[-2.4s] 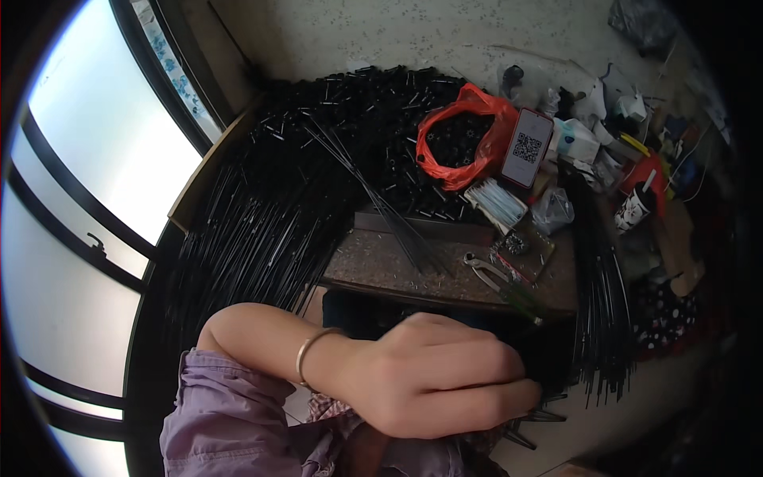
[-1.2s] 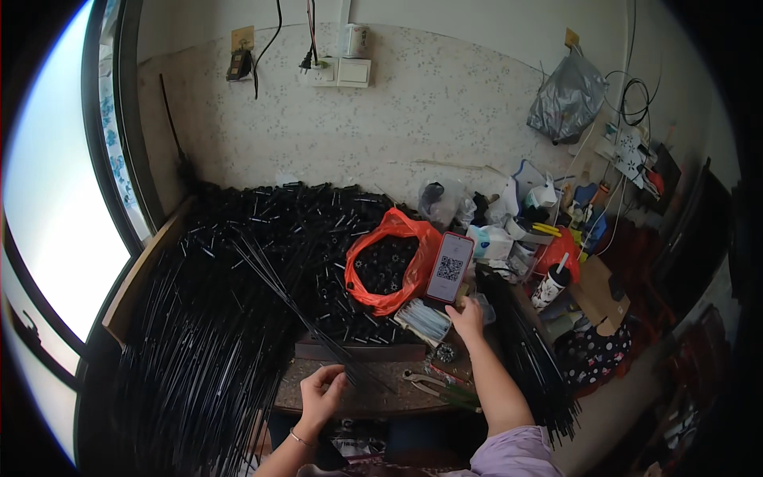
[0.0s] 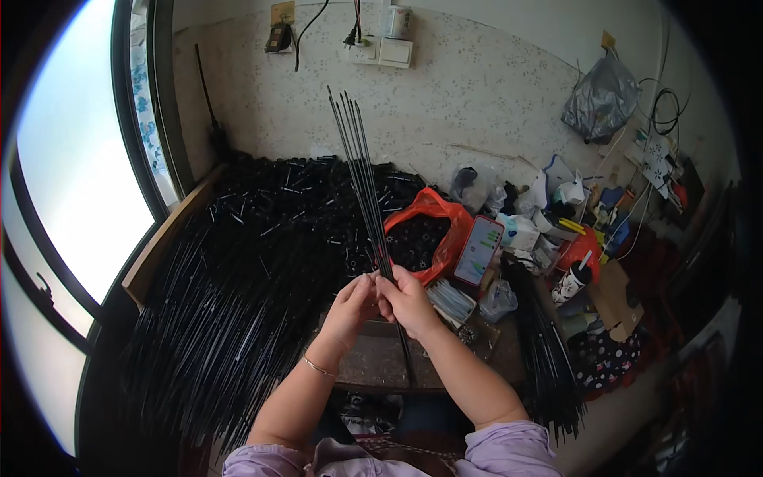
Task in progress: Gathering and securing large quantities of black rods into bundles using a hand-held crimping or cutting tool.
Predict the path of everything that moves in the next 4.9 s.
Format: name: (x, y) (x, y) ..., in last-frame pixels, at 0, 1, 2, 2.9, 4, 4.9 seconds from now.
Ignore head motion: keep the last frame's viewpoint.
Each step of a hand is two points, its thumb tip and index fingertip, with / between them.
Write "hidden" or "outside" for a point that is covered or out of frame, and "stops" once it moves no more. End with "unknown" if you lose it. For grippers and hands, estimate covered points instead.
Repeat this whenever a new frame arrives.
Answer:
bundle of black umbrella ribs: (380, 248) (355, 270) (419, 356) (381, 361) (381, 339) (384, 346)
left hand: (371, 279)/(386, 277) (392, 323)/(402, 312) (398, 388)/(392, 356) (395, 403)/(415, 387) (414, 388)/(424, 378) (419, 362)/(424, 350)
right hand: (380, 281)/(380, 285) (471, 292)/(484, 291) (466, 295)/(411, 306) (492, 277)/(498, 259) (417, 333)/(396, 314) (441, 354)/(432, 346)

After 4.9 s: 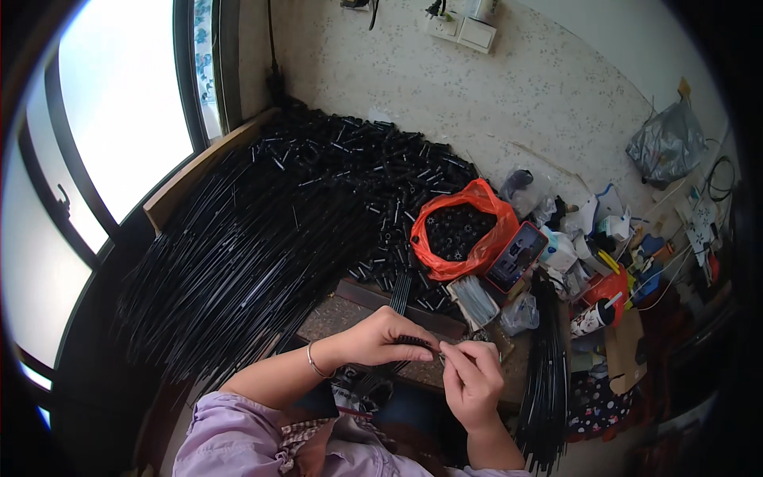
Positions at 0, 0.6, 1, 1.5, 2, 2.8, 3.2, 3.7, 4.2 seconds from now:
bundle of black umbrella ribs: (393, 328) (392, 335) (390, 331) (390, 330) (383, 357) (374, 363) (374, 365) (376, 367) hidden
thin metal wire: (439, 354) (433, 358) (428, 360) (398, 369) hidden hidden hidden hidden hidden
left hand: (429, 359)/(438, 347) (431, 382)/(440, 365) (426, 384)/(431, 370) (389, 385)/(408, 345) (359, 395)/(391, 360) stops
right hand: (453, 356)/(447, 345) (450, 373)/(443, 359) (441, 369)/(434, 357) (427, 382)/(413, 368) (476, 305)/(479, 301) (428, 317)/(424, 313) (424, 313)/(420, 309) (437, 326)/(433, 319) (422, 310)/(421, 307)

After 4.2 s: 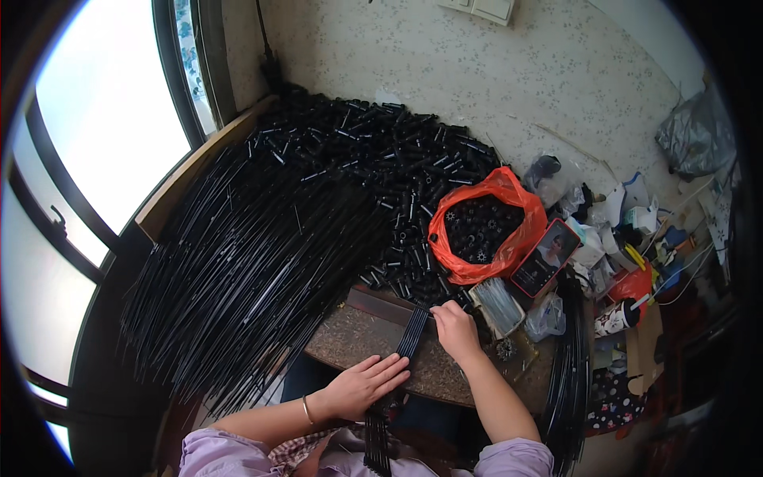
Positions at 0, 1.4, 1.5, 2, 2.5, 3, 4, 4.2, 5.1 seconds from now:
bundle of black umbrella ribs: hidden (386, 387) (386, 387) (389, 385) (389, 385) (387, 385) (499, 431) (396, 363) (399, 412)
right hand: (439, 315)/(438, 311) (448, 322)/(445, 317) (448, 321)/(444, 316) (448, 322)/(445, 318) (443, 318)/(440, 315) (444, 317)/(442, 314) outside/(521, 475) (438, 372)/(405, 366) (421, 372)/(409, 370)

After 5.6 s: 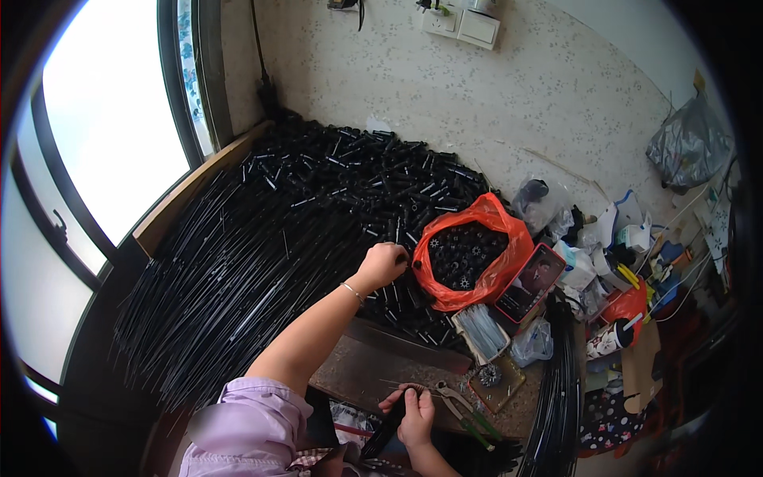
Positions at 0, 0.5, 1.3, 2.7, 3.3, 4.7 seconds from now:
bundle of black umbrella ribs: (386, 427) (376, 440) (376, 449) (354, 470) stops
black plastic notched cap: hidden hidden (362, 371) (376, 402) (371, 403) (374, 410)
thin metal wire: (403, 383) (391, 389) (397, 396) (386, 411) (381, 408) (369, 414)
left hand: (405, 264)/(404, 259) (383, 387)/(383, 377) (366, 375)/(364, 365) (365, 407)/(369, 396) (360, 411)/(367, 397) (364, 422)/(369, 412)
right hand: (411, 388)/(403, 388) (403, 393)/(397, 392) (409, 404)/(406, 401) (384, 414)/(388, 409) (379, 414)/(384, 408) (378, 419)/(367, 412)

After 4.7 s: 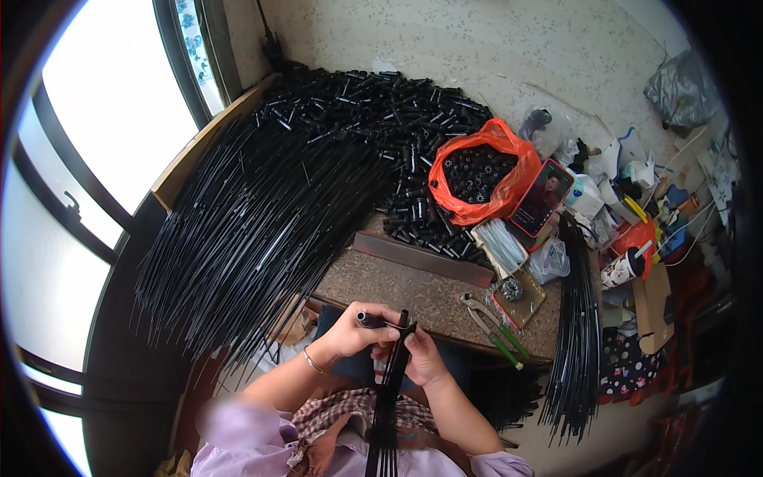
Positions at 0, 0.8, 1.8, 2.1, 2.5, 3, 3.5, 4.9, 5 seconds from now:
bundle of black umbrella ribs: (386, 397) (391, 393) (393, 403) (388, 399) (388, 399) (390, 403) (383, 403) (385, 365) (383, 368)
black plastic notched cap: (404, 323) (419, 314) (423, 329) (411, 329) (411, 328) (409, 336) (427, 339) hidden hidden
black plastic runner tube: (371, 320) (387, 304) (431, 303) (412, 294) (416, 302) (409, 309) (437, 317) (411, 350) (401, 361)
thin metal wire: (399, 328) (412, 317) hidden hidden hidden hidden hidden hidden hidden
left hand: (396, 335)/(400, 326) (408, 324)/(408, 319) (433, 299)/(448, 302) (417, 307)/(420, 296) (417, 322)/(412, 299) (411, 327)/(408, 316) (420, 352)/(425, 330) (400, 378)/(398, 353) (385, 389)/(402, 367)
right hand: (409, 333)/(397, 327) (424, 329)/(408, 324) (420, 344)/(417, 339) (412, 341)/(409, 341) (412, 338)/(407, 337) (412, 347)/(406, 343) (428, 348)/(418, 326) (404, 367)/(411, 357) (399, 380)/(405, 365)

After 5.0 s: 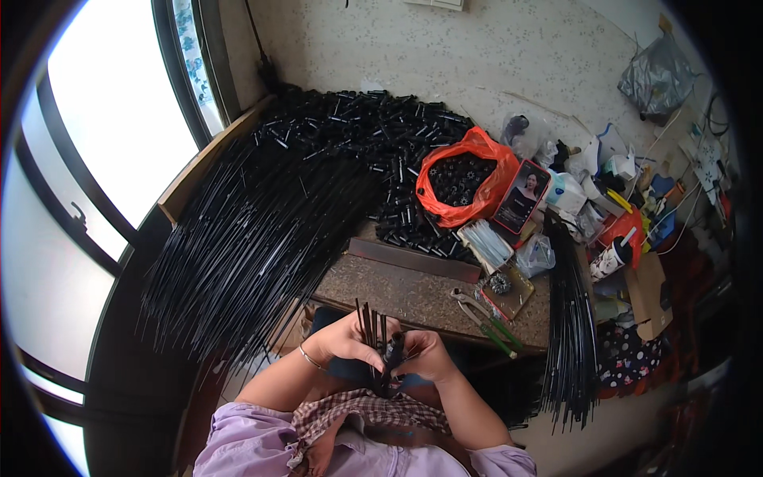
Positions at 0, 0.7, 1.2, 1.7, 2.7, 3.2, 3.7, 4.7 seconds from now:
bundle of black umbrella ribs: (379, 355) (392, 312) (391, 311) (387, 309) (409, 306) (369, 273) (380, 282) (378, 269)
green-handled pliers: (485, 321) (485, 321) (485, 321) (485, 321) (469, 323) (457, 327) (435, 347) (455, 327)
black plastic runner tube: (396, 348) (400, 295) (400, 293) (395, 292) hidden hidden hidden hidden
thin metal wire: (411, 355) (410, 321) (411, 321) (405, 317) (433, 310) (395, 296) (403, 290) (387, 294)
left hand: (381, 371)/(397, 351) (408, 332)/(406, 321) (406, 334)/(403, 301) (403, 328)/(402, 312) (435, 335)/(439, 288) (411, 327)/(392, 234) (412, 343)/(405, 273) (401, 333)/(395, 265)
right hand: (395, 369)/(400, 354) (399, 322)/(420, 313) (402, 322)/(410, 318) (392, 323)/(403, 314) (473, 356)/(477, 331) (472, 359)/(478, 353) (442, 362)/(448, 327) (442, 358)/(450, 328)

